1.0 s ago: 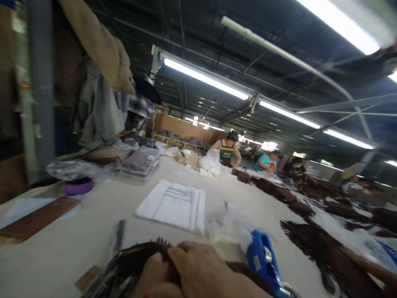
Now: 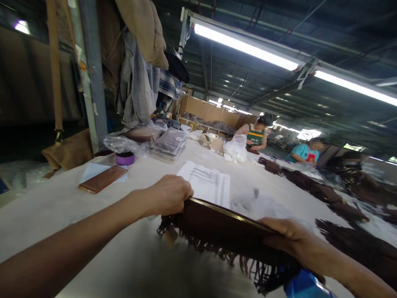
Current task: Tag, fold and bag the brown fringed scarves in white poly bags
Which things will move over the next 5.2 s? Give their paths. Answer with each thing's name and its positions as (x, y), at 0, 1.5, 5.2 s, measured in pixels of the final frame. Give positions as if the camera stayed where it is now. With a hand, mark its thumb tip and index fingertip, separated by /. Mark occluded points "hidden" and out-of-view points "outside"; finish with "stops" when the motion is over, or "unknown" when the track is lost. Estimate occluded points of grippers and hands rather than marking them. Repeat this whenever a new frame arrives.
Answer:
brown fringed fabric pouch: (223, 238) (185, 213) (168, 245)
left hand: (179, 206)/(181, 207) (145, 205)/(155, 203) unknown
right hand: (258, 239)/(248, 238) (226, 237)/(215, 233) (190, 235)/(200, 223)

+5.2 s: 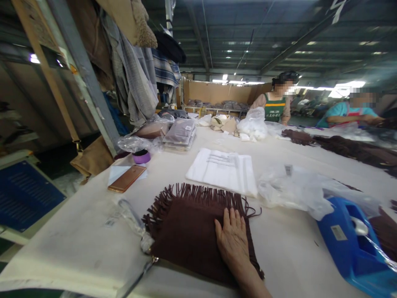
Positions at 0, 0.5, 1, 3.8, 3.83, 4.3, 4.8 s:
brown fringed fabric pouch: (198, 233) (198, 236) (201, 235) (213, 224) stops
brown paper hang tag: hidden hidden hidden (196, 227) (197, 228) (202, 239) (184, 244)

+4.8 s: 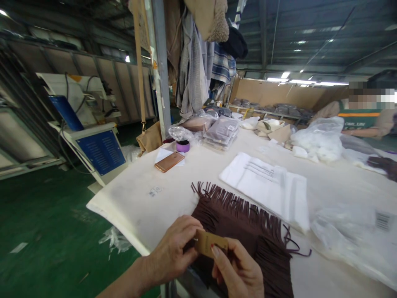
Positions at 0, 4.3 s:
brown fringed fabric pouch: (242, 236) (232, 243)
left hand: (197, 248)/(204, 240) (215, 198)/(204, 209)
right hand: (215, 248)/(212, 251) (287, 275)/(288, 260)

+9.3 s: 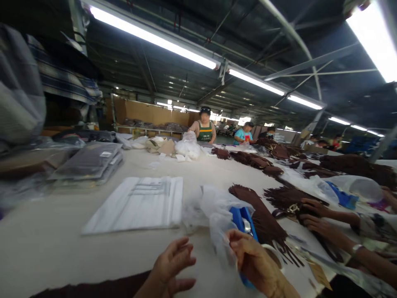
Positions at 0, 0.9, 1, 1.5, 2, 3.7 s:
small translucent plastic sheet: (222, 230) (176, 293) outside outside outside outside
right hand: (233, 247)/(227, 243) (183, 297)/(181, 296) (179, 295)/(180, 293) outside/(140, 286) outside/(123, 290) outside

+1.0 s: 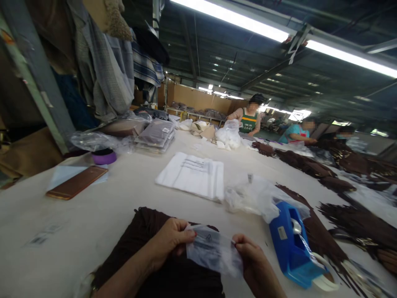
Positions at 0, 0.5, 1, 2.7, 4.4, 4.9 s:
small translucent plastic sheet: (213, 249) (180, 240) (170, 239) (163, 238) (175, 217) (178, 216)
left hand: (199, 233)/(191, 242) (163, 222)/(157, 234) (148, 225)/(152, 220) (110, 256)/(123, 268) unknown
right hand: (235, 247)/(234, 246) (196, 233)/(201, 228) (191, 235)/(188, 225) (160, 256)/(168, 230) (195, 252)/(193, 233) (316, 281)/(314, 267)

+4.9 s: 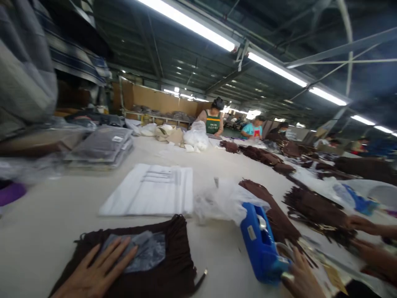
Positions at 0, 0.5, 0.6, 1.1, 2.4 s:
right hand: (282, 269)/(279, 254) (206, 225)/(210, 232) (175, 212)/(180, 221) (179, 195)/(176, 193) (166, 204)/(171, 202)

